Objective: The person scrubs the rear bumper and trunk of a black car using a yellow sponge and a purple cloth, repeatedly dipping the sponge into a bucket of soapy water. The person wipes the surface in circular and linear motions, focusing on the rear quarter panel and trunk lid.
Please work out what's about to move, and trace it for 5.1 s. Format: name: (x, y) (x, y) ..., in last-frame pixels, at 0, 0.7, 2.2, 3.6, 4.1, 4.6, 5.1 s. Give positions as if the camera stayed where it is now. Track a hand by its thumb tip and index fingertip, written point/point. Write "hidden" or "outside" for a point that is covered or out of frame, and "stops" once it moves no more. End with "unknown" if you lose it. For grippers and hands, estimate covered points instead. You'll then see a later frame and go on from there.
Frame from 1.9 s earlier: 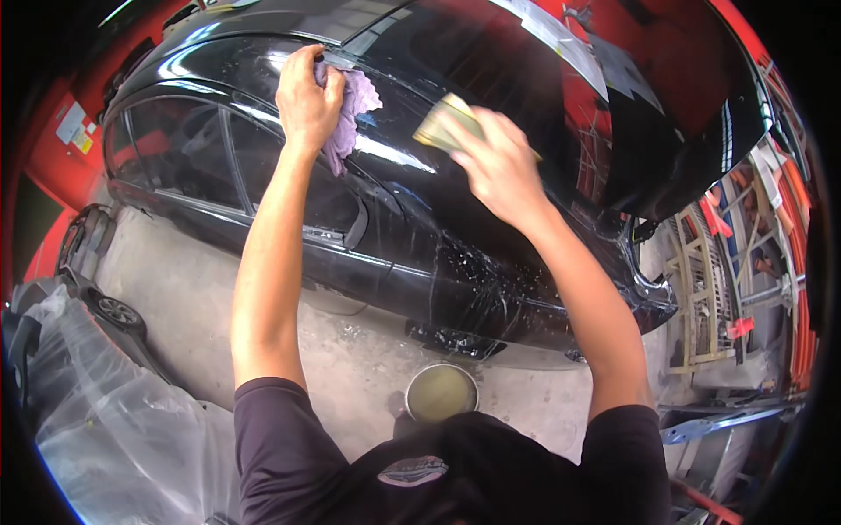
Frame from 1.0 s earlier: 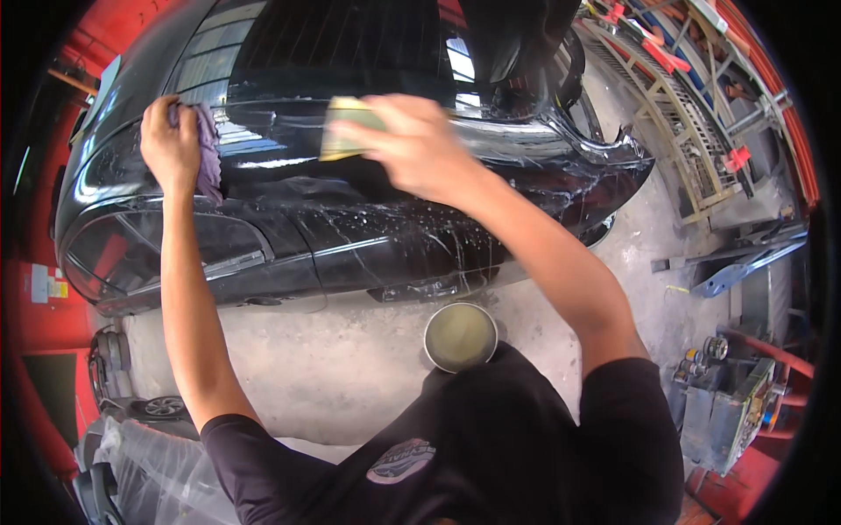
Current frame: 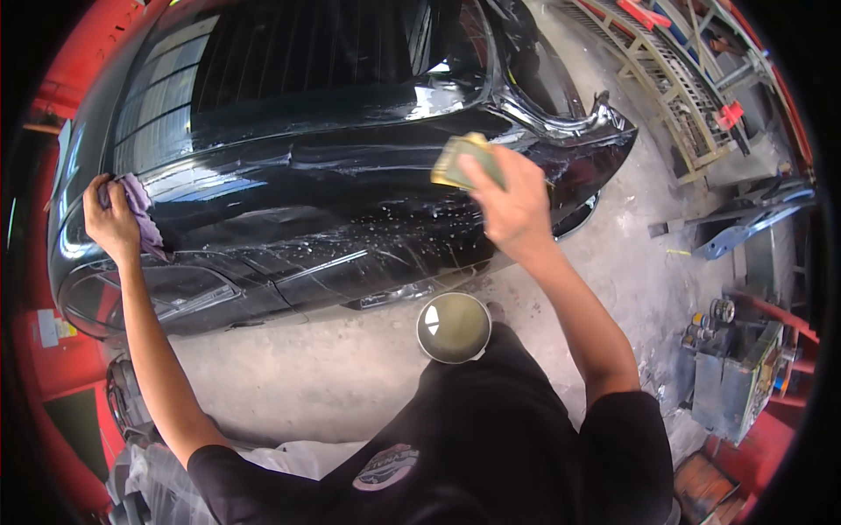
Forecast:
yellow and blue sanding sponge block: (468, 163) (566, 209) (596, 120) (604, 155) (591, 150) (579, 140) (577, 138)
purple cloth: (141, 213) (495, 148) (489, 157) (344, 173) (490, 189) (423, 198) hidden
left hand: (111, 181)/(106, 174) (486, 127)/(481, 99) (454, 139)/(453, 131) (308, 149)/(302, 141) (530, 154)/(532, 131) (392, 199)/(368, 151) (481, 190)/(468, 126)
right hand: (467, 194)/(450, 163) (564, 231)/(570, 196) (608, 133)/(590, 99) (609, 175)/(602, 128) (597, 165)/(588, 122) (595, 138)/(559, 114) (600, 144)/(557, 121)

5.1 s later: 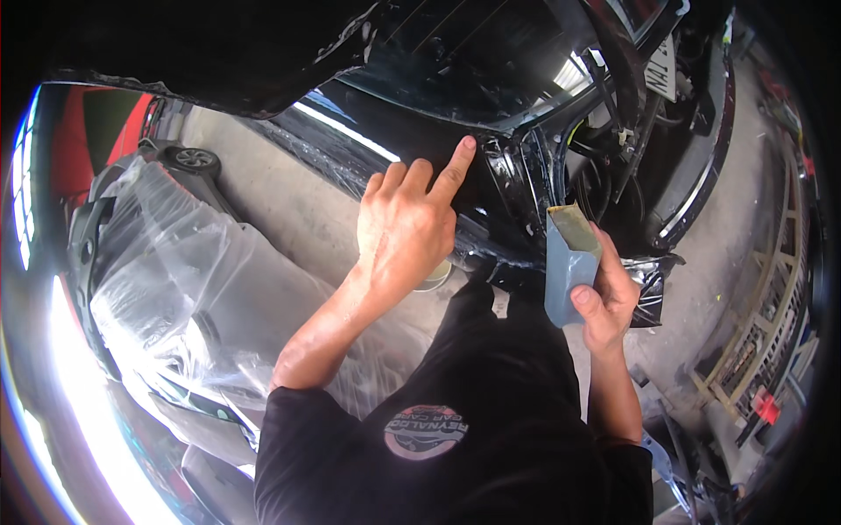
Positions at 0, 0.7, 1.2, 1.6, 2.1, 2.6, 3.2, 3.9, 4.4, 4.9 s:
yellow and blue sanding sponge block: (570, 260) (562, 263) (563, 261) (561, 262) (557, 266) (509, 236) (288, 187) (195, 62) (175, 85) (183, 64)
purple cloth: hidden hidden hidden hidden (390, 193) (414, 156) (405, 137) stops
left hand: (429, 204)/(470, 140) (442, 232)/(484, 166) (425, 209)/(467, 138) (415, 205)/(456, 134) (378, 172)/(367, 115) (418, 178)/(393, 109) (269, 162)/(254, 124) (218, 36)/(196, 29) (191, 43)/(176, 36) (201, 39)/(188, 28)
right hand: (573, 294)/(582, 223) (562, 300)/(574, 228) (564, 298)/(575, 228) (559, 306)/(571, 233) (556, 299)/(565, 231) (542, 232)/(507, 169) (396, 172)/(392, 147) (418, 155)/(387, 117) (420, 162)/(390, 126) (418, 155)/(388, 120)

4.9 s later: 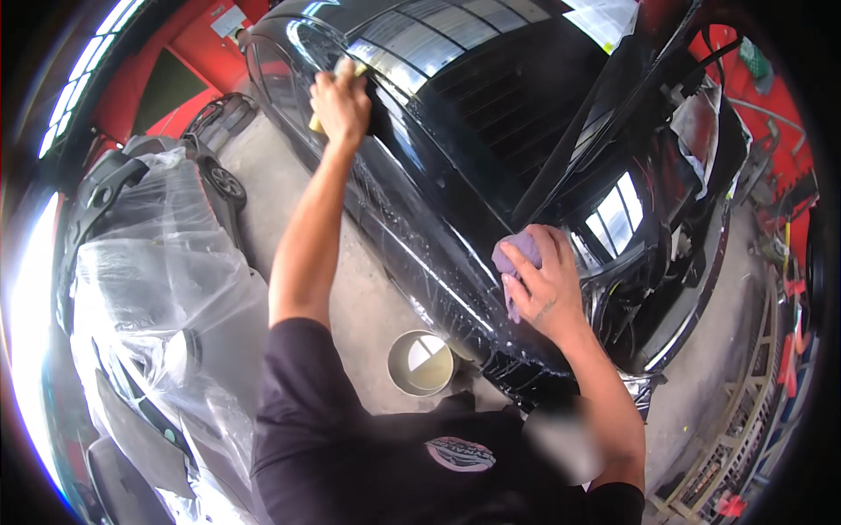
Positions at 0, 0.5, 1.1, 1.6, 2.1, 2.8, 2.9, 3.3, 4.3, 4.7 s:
yellow and blue sanding sponge block: (336, 97) (355, 114) (399, 125) (365, 85) (321, 60) (376, 104) (365, 99) (402, 127) (411, 148) (458, 198)
left hand: (362, 87)/(358, 69) (387, 108)/(389, 84) (410, 131)/(417, 102) (382, 90)/(383, 64) (351, 57)/(347, 39) (384, 100)/(384, 74) (375, 99)/(375, 73) (413, 127)/(421, 98) (421, 157)/(433, 126) (447, 196)/(467, 168)

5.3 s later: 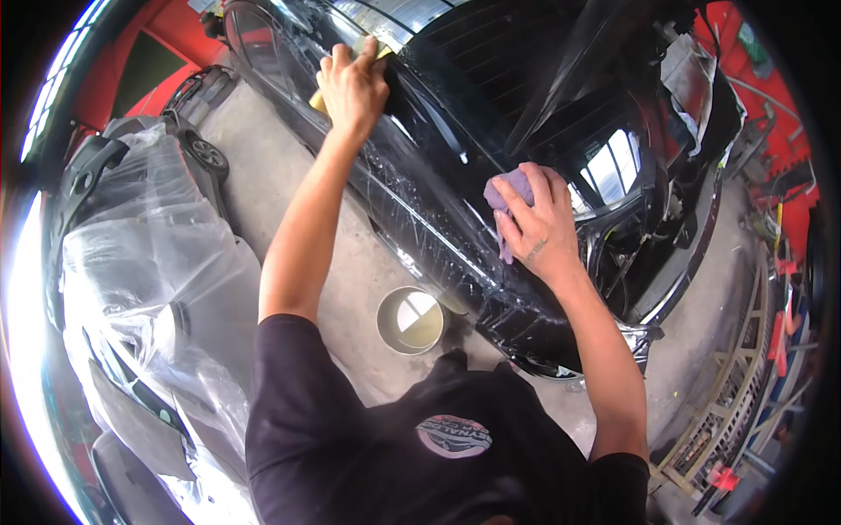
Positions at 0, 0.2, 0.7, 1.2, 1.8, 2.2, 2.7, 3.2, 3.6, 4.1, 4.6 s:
yellow and blue sanding sponge block: (352, 76) (456, 175) (420, 152) (403, 134) (325, 77) (355, 100) (320, 84) (323, 77) (316, 80) (335, 93) (346, 104)
purple cloth: (507, 198) (515, 198) (522, 202) (530, 208) (510, 190) (517, 191) (512, 189) (513, 187) (514, 186) (519, 192) (515, 194)
left hand: (386, 75)/(386, 46) (458, 176)/(476, 146) (432, 157)/(422, 126) (418, 131)/(399, 104) (354, 67)/(331, 51) (372, 94)/(347, 72) (343, 76)/(322, 64) (340, 74)/(319, 67) (336, 84)/(324, 71) (345, 94)/(338, 72) (354, 107)/(347, 86)
right hand: (506, 215)/(502, 184) (510, 217)/(506, 184) (517, 220)/(511, 186) (523, 227)/(515, 189) (513, 209)/(492, 175) stops

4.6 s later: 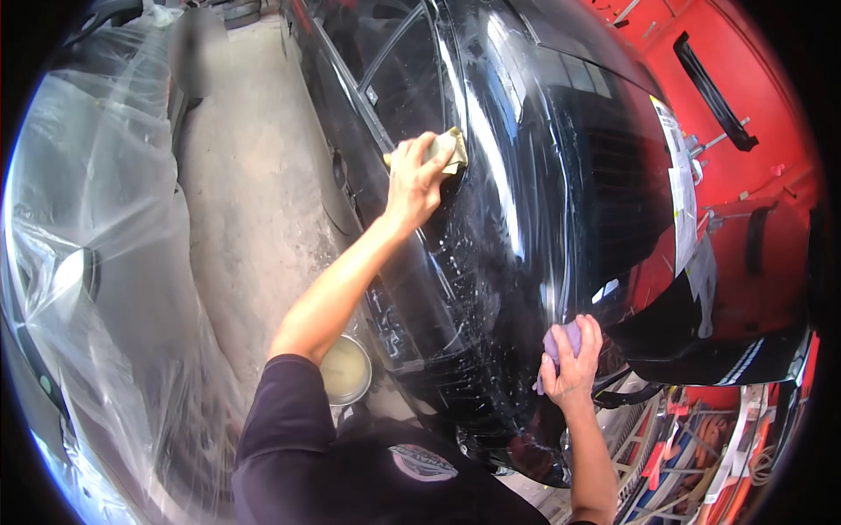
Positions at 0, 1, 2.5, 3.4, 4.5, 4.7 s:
yellow and blue sanding sponge block: (435, 152) (426, 89) (441, 46) (454, 34) (503, 173) (459, 37)
left hand: (438, 159)/(454, 136) (447, 104)/(445, 81) (460, 68)/(458, 40) (484, 36)/(486, 15) (501, 189)/(537, 167) (488, 49)/(490, 24)

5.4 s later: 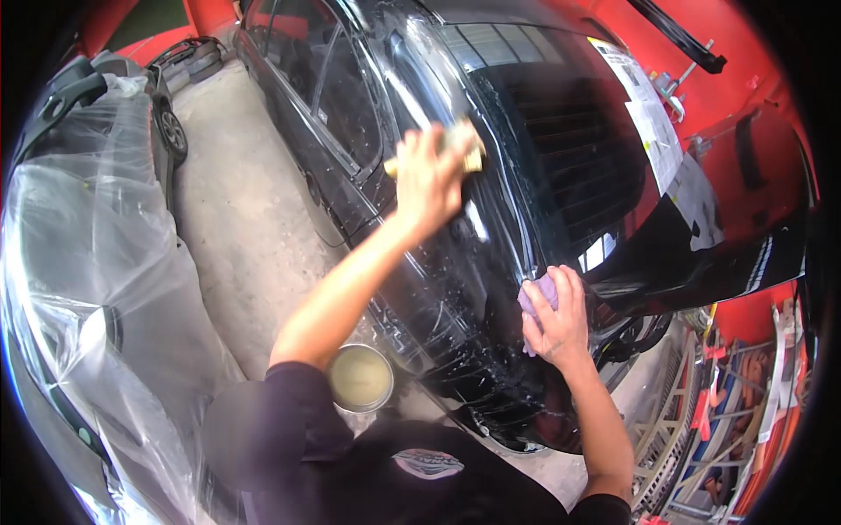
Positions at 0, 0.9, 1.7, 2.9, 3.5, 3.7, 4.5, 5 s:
yellow and blue sanding sponge block: (444, 152) (431, 132) (376, 68) (403, 83) (370, 37) (416, 100) (425, 78) (409, 199)
purple cloth: (537, 299) (536, 301) (539, 292) (529, 298) (521, 296) (524, 293) (531, 292) (433, 73)
left hand: (445, 151)/(463, 120) (435, 128)/(448, 98) (404, 82)/(394, 52) (410, 93)/(428, 62) (399, 37)/(404, 17) (428, 101)/(452, 72) (442, 83)/(459, 59) (405, 212)/(392, 174)
right hand: (529, 316)/(528, 283) (527, 317)/(527, 284) (531, 312)/(529, 280) (520, 317)/(521, 285) (515, 316)/(516, 284) (514, 314)/(516, 283) (515, 306)/(516, 283) (430, 59)/(431, 45)

